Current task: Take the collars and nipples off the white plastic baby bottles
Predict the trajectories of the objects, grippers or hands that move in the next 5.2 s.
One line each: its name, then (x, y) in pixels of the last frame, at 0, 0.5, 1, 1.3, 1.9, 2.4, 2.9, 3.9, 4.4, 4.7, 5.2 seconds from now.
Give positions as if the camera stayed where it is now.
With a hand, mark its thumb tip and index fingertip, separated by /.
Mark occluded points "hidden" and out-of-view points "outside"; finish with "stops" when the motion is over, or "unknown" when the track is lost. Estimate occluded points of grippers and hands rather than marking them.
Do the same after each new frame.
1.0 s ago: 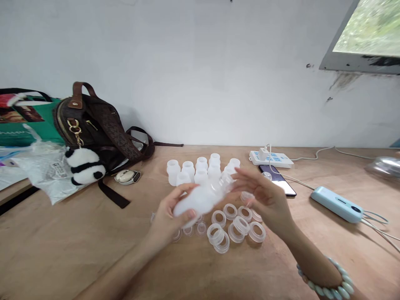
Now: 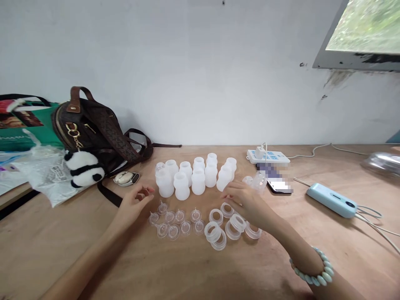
white plastic baby bottle: (172, 169) (172, 169) (172, 169) (172, 169) (172, 169) (172, 169) (172, 169) (158, 164) (185, 187) (192, 205) (195, 202)
translucent screw collar: (216, 217) (217, 203) (210, 210) (209, 204) (204, 206) (209, 213) (209, 215) (222, 196) (221, 191) (220, 200) (222, 199)
clear silicone nipple: (162, 208) (158, 203) (196, 205) (207, 204) (205, 207) (215, 211) (218, 214) (231, 196) (227, 192) (228, 201) (231, 200)
left hand: (156, 193)/(155, 192) (162, 198)/(160, 201) (213, 213)/(206, 207) (206, 202)/(207, 199) (211, 207)/(205, 197) (217, 225)/(211, 206) (219, 227)/(211, 209) (159, 165)/(145, 161) (190, 192)/(187, 171) (195, 198)/(201, 193) (202, 207)/(204, 194)
right hand: (226, 198)/(221, 203) (219, 209)/(214, 202) (209, 221)/(205, 200) (208, 213)/(206, 196) (208, 211)/(212, 203) (215, 205)/(230, 217) (208, 226)/(209, 207) (216, 205)/(217, 188) (219, 201)/(219, 184) (224, 203)/(215, 193) (217, 210)/(216, 191)

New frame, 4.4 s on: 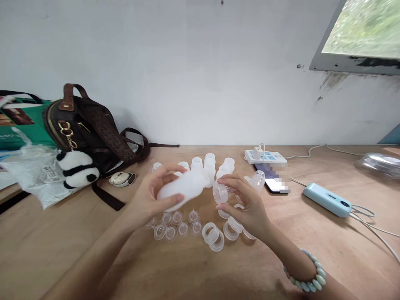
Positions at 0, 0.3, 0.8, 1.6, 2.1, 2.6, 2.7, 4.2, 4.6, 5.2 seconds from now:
white plastic baby bottle: (182, 188) (190, 206) (192, 203) (188, 218) (195, 208) (199, 220) (198, 212) (147, 197) (140, 194) (160, 186)
clear dome bottle cap: hidden hidden hidden hidden hidden hidden hidden (169, 165) (117, 181) (155, 173)
translucent screw collar: (219, 193) (218, 201) (221, 201) (217, 211) (219, 201) (219, 211) (217, 203) (167, 173) (127, 185) hidden
clear silicone nipple: (226, 193) (227, 202) (230, 201) (226, 212) (227, 200) (228, 207) (225, 200) hidden hidden hidden
left hand: (187, 193)/(185, 172) (193, 199)/(199, 194) (200, 209)/(202, 195) (193, 200)/(198, 217) (201, 210)/(203, 198) (208, 231)/(206, 209) (206, 221)/(203, 204) (153, 189)/(162, 188) (151, 199)/(143, 185) (160, 189)/(154, 182)
right hand: (217, 202)/(218, 185) (222, 204)/(213, 194) (215, 212)/(214, 191) (225, 210)/(208, 210) (228, 193)/(212, 189) (211, 213)/(219, 209) (217, 202)/(217, 193) (230, 186)/(228, 180) (232, 184)/(231, 182) (223, 210)/(229, 216)

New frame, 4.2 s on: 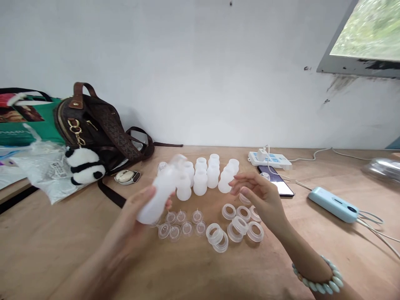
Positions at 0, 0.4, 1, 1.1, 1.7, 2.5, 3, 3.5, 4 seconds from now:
white plastic baby bottle: (157, 195) (148, 192) (166, 185) stops
clear dome bottle cap: (178, 164) (126, 178) (161, 172) stops
translucent screw collar: (173, 172) (133, 183) hidden hidden hidden hidden hidden hidden hidden
translucent screw collar: (229, 211) (229, 211) (227, 211) (227, 211) (223, 195) (211, 203) (214, 212) (207, 217) (216, 209)
clear silicone nipple: (155, 219) (155, 219) (155, 219) (155, 219) (156, 203) (216, 203) (218, 209) (215, 215) (226, 207)
left hand: (160, 187)/(167, 187) (156, 198)/(149, 183) (165, 188)/(159, 180) (151, 188)/(152, 185) (160, 207)/(159, 198) (218, 210)/(215, 196) (222, 220)/(214, 206) (215, 226)/(209, 213) (188, 189)/(187, 183)
right hand: (237, 186)/(234, 180) (238, 185)/(237, 183) (227, 210)/(232, 217) (227, 212)/(231, 219) (225, 201)/(226, 191) (217, 208)/(215, 203) (226, 204)/(224, 211) (212, 225)/(209, 208) (215, 219)/(214, 199)

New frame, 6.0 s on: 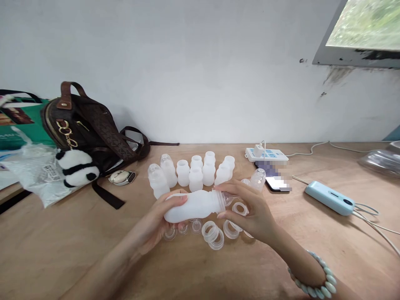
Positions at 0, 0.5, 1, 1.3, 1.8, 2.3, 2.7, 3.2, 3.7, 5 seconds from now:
white plastic baby bottle: (193, 205) (195, 207) (195, 207) (198, 211) (197, 208) (210, 221) (185, 194) (189, 199) (188, 199) (175, 185)
clear dome bottle cap: hidden hidden hidden hidden hidden hidden hidden (236, 180) (224, 183) (172, 172)
translucent screw collar: (221, 202) (224, 198) (221, 200) (225, 203) (223, 201) (227, 206) (208, 182) (214, 189) (214, 188) hidden
clear silicone nipple: (230, 200) (232, 197) (230, 198) (230, 198) (231, 199) (222, 186) (216, 177) (222, 185) hidden hidden
left hand: (192, 196)/(193, 205) (198, 198)/(196, 205) (195, 196)/(198, 202) (206, 215)/(198, 205) (204, 207)/(198, 205) (200, 229)/(211, 221) (192, 198)/(184, 191) (192, 201)/(188, 195) (186, 210)/(183, 185) (184, 215)/(179, 206)
right hand: (216, 211)/(213, 193) (218, 211)/(216, 181) (218, 212)/(217, 197) (223, 190)/(222, 192) (223, 192)/(216, 198) (217, 193)/(227, 213) (242, 180)/(242, 181) (239, 184)/(237, 172) (227, 189)/(224, 173) (211, 235)/(215, 227)

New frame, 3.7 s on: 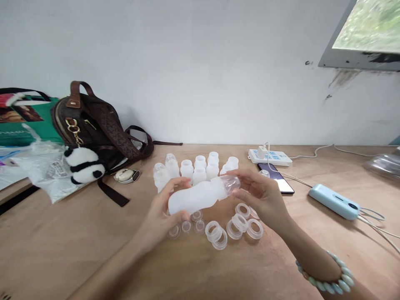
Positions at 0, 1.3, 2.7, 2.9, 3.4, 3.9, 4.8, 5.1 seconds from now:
white plastic baby bottle: (194, 197) (181, 183) stops
white plastic baby bottle: (187, 169) (187, 169) (187, 169) (187, 169) (187, 169) (189, 172) (224, 199) (208, 209)
clear dome bottle cap: (230, 183) (177, 170) stops
translucent screw collar: (213, 231) (216, 226) (213, 211) (212, 212) (213, 212) (236, 183) (252, 171) (236, 189)
clear silicone nipple: hidden (182, 208) (217, 208) (219, 209) (220, 210) (243, 184) (260, 172) (243, 187)
left hand: (192, 209)/(188, 184) (190, 214)/(184, 204) (225, 219)/(219, 205) (224, 219)/(214, 214) (220, 215)/(217, 218) (187, 170)/(189, 163) (233, 207)/(230, 191) (221, 204)/(224, 199)
right hand: (232, 189)/(229, 174) (214, 234)/(219, 227) (222, 202)/(221, 211) (227, 200)/(229, 209) (210, 225)/(210, 200) (228, 190)/(233, 176) (245, 176)/(249, 162) (232, 199)/(232, 180)

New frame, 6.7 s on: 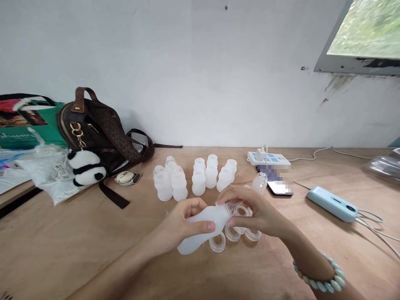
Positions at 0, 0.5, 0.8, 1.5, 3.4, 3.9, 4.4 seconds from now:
white plastic baby bottle: (201, 229) (203, 207) (191, 198) (196, 210) (181, 190) (183, 186) (184, 186)
clear dome bottle cap: (261, 181) (261, 181) (254, 165) (234, 193) (179, 177) (181, 174) (182, 173)
translucent screw collar: (226, 212) (223, 201) (208, 188) (214, 201) hidden hidden hidden
translucent screw collar: (238, 224) (238, 224) (238, 224) (238, 224) (238, 224) (239, 223) (230, 207)
clear silicone nipple: (233, 208) (230, 204) (227, 201) (223, 196) hidden hidden hidden
left hand: (221, 228)/(213, 221) (213, 213)/(210, 194) (204, 206)/(196, 192) (208, 219)/(208, 202) (183, 196)/(174, 203) (183, 197)/(176, 206) (165, 219)/(172, 211)
right hand: (224, 223)/(216, 204) (219, 187)/(218, 196) (244, 170)/(244, 162) (232, 199)/(227, 185) (237, 190)/(236, 192) (240, 219)/(237, 216) (235, 215)/(229, 206)

